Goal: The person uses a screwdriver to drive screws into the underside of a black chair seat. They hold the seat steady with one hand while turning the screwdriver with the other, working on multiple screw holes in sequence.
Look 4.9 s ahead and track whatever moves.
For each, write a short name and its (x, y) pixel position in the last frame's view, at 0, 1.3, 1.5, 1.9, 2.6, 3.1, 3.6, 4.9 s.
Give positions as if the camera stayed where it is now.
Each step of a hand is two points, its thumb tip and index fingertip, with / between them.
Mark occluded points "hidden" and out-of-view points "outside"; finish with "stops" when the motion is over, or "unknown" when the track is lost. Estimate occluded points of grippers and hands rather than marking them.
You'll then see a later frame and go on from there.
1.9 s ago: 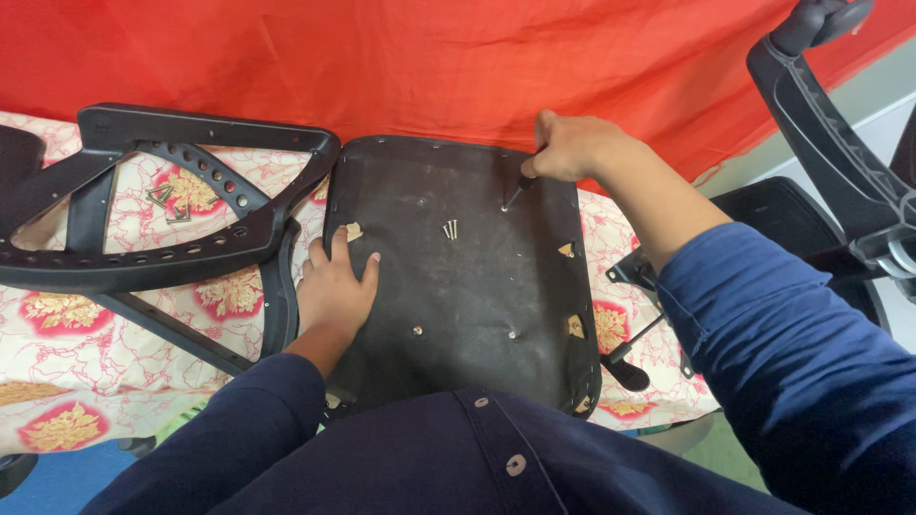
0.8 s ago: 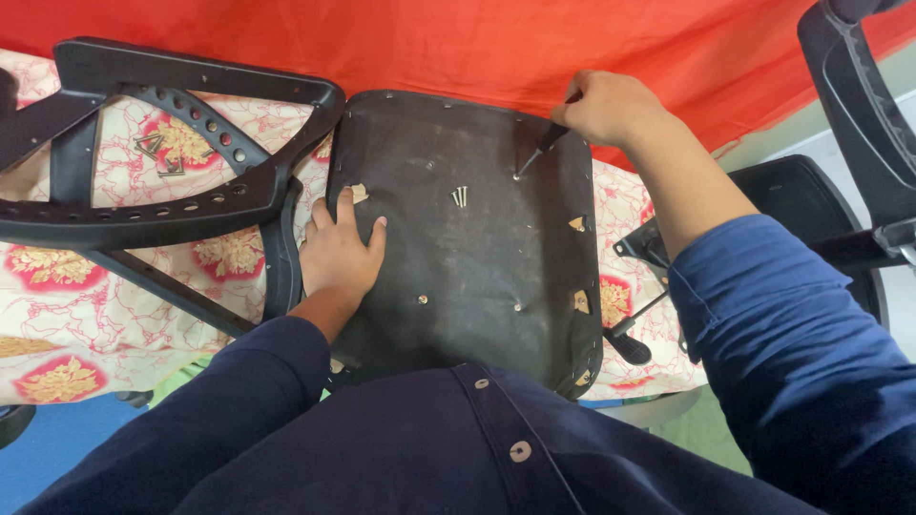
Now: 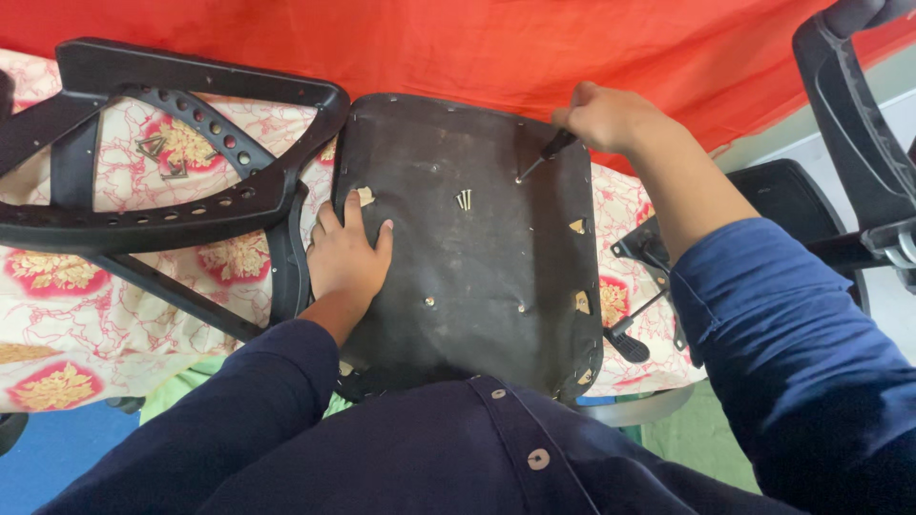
black-handled screwdriver: (552, 147) (557, 127) (559, 130) (557, 129) (556, 135) (562, 139) (558, 147) (558, 147)
right hand: (561, 126)/(560, 113) (549, 99)/(549, 58) (555, 95)/(558, 68) (591, 77)/(571, 86) (592, 79)/(571, 90) (607, 86)/(584, 95) (588, 89)/(586, 107) (588, 92)/(590, 101)

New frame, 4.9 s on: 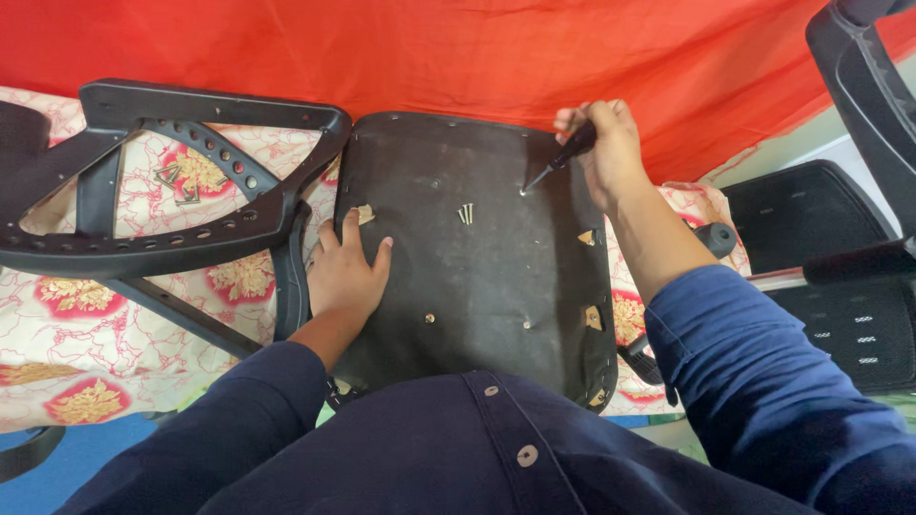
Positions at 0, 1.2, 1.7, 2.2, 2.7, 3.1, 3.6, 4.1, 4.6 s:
black-handled screwdriver: (561, 156) (562, 132) (569, 143) (557, 138) stops
left hand: (387, 245)/(351, 209) (387, 240)/(350, 206) (386, 239)/(349, 204) (386, 241)/(348, 205) (386, 240)/(349, 205) (387, 241)/(350, 207) (392, 243)/(367, 214) (459, 225)/(450, 194) (461, 224)/(453, 182)
right hand: (590, 100)/(592, 109) (598, 72)/(578, 85) (606, 77)/(596, 96) (578, 77)/(587, 89) (585, 73)/(572, 89) (572, 73)/(582, 88) (586, 78)/(582, 90) (559, 123)/(581, 89) (554, 125)/(589, 110)

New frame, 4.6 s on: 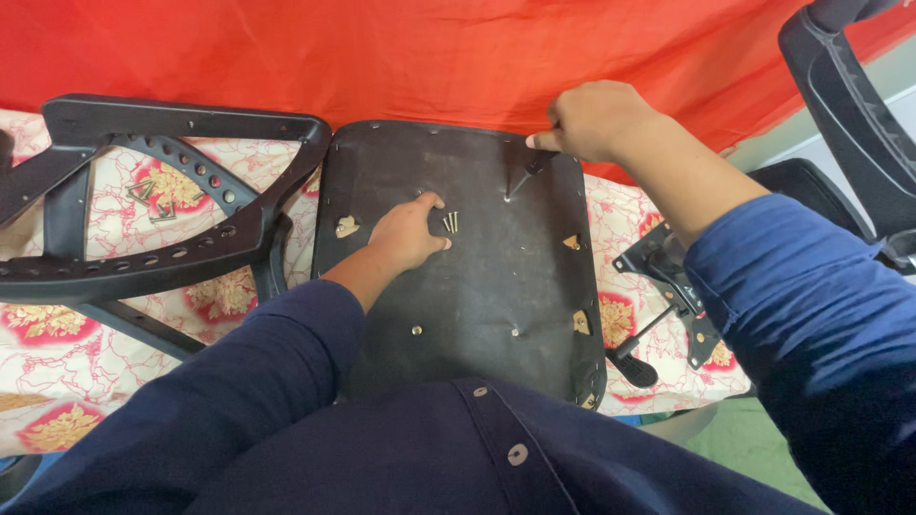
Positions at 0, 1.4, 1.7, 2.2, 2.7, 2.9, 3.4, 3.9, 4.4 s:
silver screw: (455, 222) (455, 222) (455, 222) (455, 222) (455, 222) (461, 217) (456, 215) (395, 178) (420, 184)
left hand: (446, 247)/(438, 206) (448, 245)/(438, 203) (447, 244)/(439, 203) (451, 245)/(442, 205) (462, 232)/(451, 210) (458, 231)/(454, 212) (456, 224)/(453, 214) (394, 179)/(390, 164) (423, 180)/(412, 177)
right hand: (534, 149)/(567, 134) (545, 127)/(579, 126) (553, 149)/(560, 121) (541, 138)/(576, 119) stops

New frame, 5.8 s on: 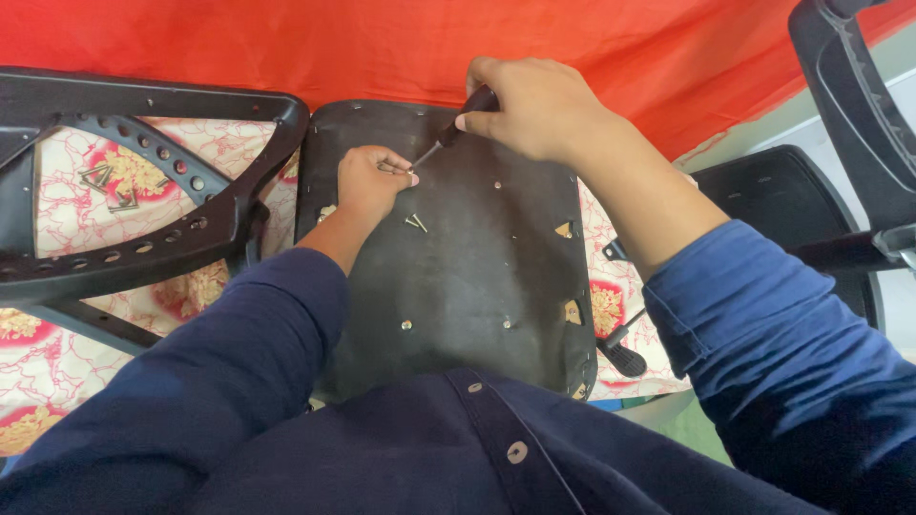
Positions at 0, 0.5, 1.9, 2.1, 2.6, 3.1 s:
black-handled screwdriver: (449, 133) (441, 135) (412, 136) (414, 133) (407, 133) (417, 136)
left hand: (414, 180)/(407, 169) (412, 184)/(409, 170) (404, 207)/(395, 165) (364, 229)/(346, 191) (347, 228)/(310, 185) (323, 220)/(296, 184)
right hand: (467, 125)/(483, 97) (453, 125)/(468, 100) (406, 74)/(391, 101) (418, 80)/(410, 91) (402, 68)/(388, 88) (420, 57)/(414, 87)

